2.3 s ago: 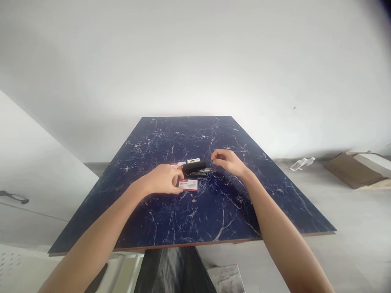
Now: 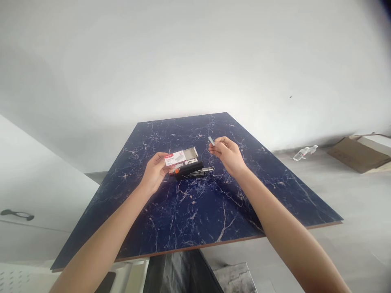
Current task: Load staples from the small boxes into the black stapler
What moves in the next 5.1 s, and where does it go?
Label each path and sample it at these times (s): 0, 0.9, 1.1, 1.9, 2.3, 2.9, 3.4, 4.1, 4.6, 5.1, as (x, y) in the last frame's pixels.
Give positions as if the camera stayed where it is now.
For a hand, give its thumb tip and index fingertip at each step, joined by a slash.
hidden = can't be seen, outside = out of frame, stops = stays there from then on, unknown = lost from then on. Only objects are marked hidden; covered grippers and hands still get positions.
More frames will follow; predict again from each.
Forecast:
red and white staple box: (176, 158) (184, 161) (188, 164) (199, 195) (197, 194) (197, 194) (197, 194) (197, 194) (197, 195) (199, 161)
silver strip of staples: (211, 141) hidden hidden (219, 154) (213, 158) (204, 163) hidden hidden hidden hidden
left hand: (170, 158)/(169, 158) (175, 162)/(177, 159) (180, 168)/(181, 162) (195, 193)/(195, 192) (181, 171)/(182, 172) (180, 174)/(179, 163) (180, 175)/(182, 166) (180, 179)/(182, 165) (181, 178)/(182, 165) (178, 183)/(184, 176)
right hand: (214, 143)/(214, 143) (197, 157)/(196, 160) (196, 161)/(196, 162) (218, 151)/(215, 149) (214, 155)/(209, 151) (203, 164)/(204, 162) (202, 170)/(202, 169) (207, 175)/(202, 175) (203, 191)/(202, 183) (202, 168)/(201, 164)

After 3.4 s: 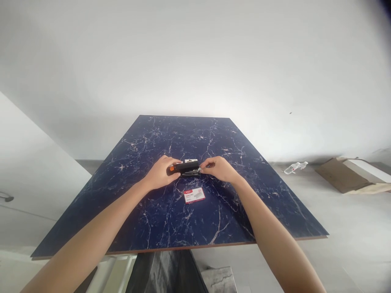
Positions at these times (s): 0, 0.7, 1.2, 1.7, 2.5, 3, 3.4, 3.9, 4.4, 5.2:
black stapler with orange button: (185, 168) (184, 168) (185, 169) (189, 171) (197, 176) (197, 176) (197, 176) (196, 177) (196, 177) (227, 160)
red and white staple box: (194, 195) (194, 195) (194, 195) (201, 162) (188, 181) (187, 183) (186, 185) (187, 185) (187, 183) (219, 168)
small white printed box: (191, 160) (191, 160) (191, 160) (191, 160) (191, 160) (191, 160) (187, 163) (188, 166) (187, 167) (217, 157)
left hand: (180, 174)/(182, 164) (179, 177)/(182, 164) (180, 177)/(183, 163) (177, 181)/(183, 175) (194, 195)/(186, 181) (191, 196)/(190, 181) (185, 173)/(189, 166) (195, 201)/(192, 165) (193, 201)/(192, 165) (222, 181)/(219, 153)
right hand: (202, 171)/(202, 170) (206, 176)/(202, 176) (202, 192)/(201, 184) (205, 169)/(203, 165) (205, 158)/(203, 161) (203, 161)/(202, 164) (198, 189)/(201, 188) (197, 187)/(199, 184) (202, 179)/(194, 159) (227, 163)/(229, 164)

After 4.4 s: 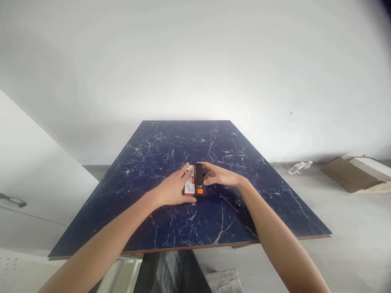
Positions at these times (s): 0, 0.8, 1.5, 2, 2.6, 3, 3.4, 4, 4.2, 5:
black stapler with orange button: (199, 179) (229, 162) (262, 156) (260, 158) (260, 158) (260, 158) (260, 158) (260, 158) (260, 158) (250, 153)
red and white staple box: (190, 186) (221, 170) (252, 164) (252, 164) (252, 164) (252, 164) (252, 164) (252, 164) (252, 164) (240, 161)
small white printed box: (190, 170) (219, 160) (246, 154) (246, 154) (246, 154) (246, 154) (246, 154) (246, 154) (246, 154) (236, 152)
left hand: (196, 202)/(194, 167) (224, 183)/(220, 156) (233, 165)/(237, 153) (190, 189)/(193, 171) (192, 201)/(194, 171) unknown
right hand: (204, 181)/(197, 162) (229, 165)/(231, 166) (272, 148)/(270, 147) (187, 196)/(185, 168) (194, 206)/(188, 168) unknown

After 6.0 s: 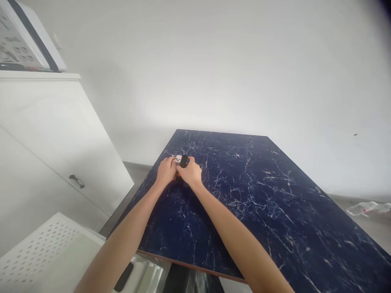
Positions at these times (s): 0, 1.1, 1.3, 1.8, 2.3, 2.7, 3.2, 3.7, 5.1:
left hand: (173, 161)/(177, 160) (176, 162)/(176, 156) (181, 169)/(180, 159) (171, 170)/(172, 166) (174, 169)/(175, 164) (174, 168)/(175, 162) (171, 171)/(173, 161) (172, 172)/(174, 162) (165, 159)/(166, 158)
right hand: (179, 166)/(188, 159) (192, 161)/(189, 152) (190, 164)/(185, 156) (198, 175)/(194, 169) (201, 174)/(195, 172) (198, 174)/(196, 171) (207, 174)/(204, 171) (193, 176)/(195, 171) (193, 176)/(192, 175)

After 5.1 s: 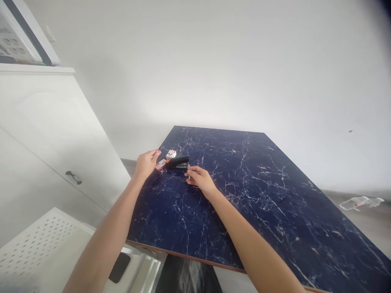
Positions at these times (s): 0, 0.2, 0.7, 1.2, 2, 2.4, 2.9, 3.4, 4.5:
red and white staple box: (156, 153) (178, 152) (191, 167) (199, 171) (199, 173) (199, 170) (195, 165) (192, 166) hidden
silver strip of staples: hidden hidden (191, 177) (207, 161) (208, 165) hidden hidden hidden hidden
left hand: (161, 153)/(162, 153) (171, 152)/(173, 150) (183, 167)/(182, 166) (193, 177)/(193, 179) (192, 173)/(198, 171) (193, 173)/(196, 170) (191, 168)/(191, 166) (193, 169)/(192, 161) (163, 159)/(160, 160)
right hand: (188, 170)/(188, 169) (191, 165)/(191, 163) (190, 170)/(191, 159) (209, 158)/(208, 159) (210, 157)/(210, 161) (208, 159)/(207, 161) (202, 164)/(199, 161) (200, 162)/(197, 162) (198, 171)/(194, 170)

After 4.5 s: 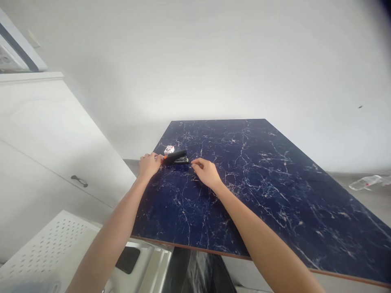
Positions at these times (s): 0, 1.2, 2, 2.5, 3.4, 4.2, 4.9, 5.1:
black stapler with orange button: (175, 158) (179, 158) (226, 176) (226, 174) (227, 177) stops
red and white staple box: hidden (181, 170) (208, 194) (207, 192) (220, 176) (217, 170) (216, 170) (215, 167)
small white printed box: (169, 150) (172, 149) (220, 169) (219, 166) (219, 166) hidden hidden hidden
left hand: (160, 155)/(158, 157) (169, 149)/(172, 146) (219, 185)/(219, 162) (208, 169)/(210, 162) (214, 174)/(219, 171) (206, 168)/(210, 164) stops
right hand: (195, 164)/(191, 164) (196, 162)/(191, 162) (241, 175)/(234, 169) (243, 180)/(241, 178) (224, 184)/(223, 173) (234, 173)/(225, 171) (236, 163)/(237, 168) (253, 153)/(253, 155)

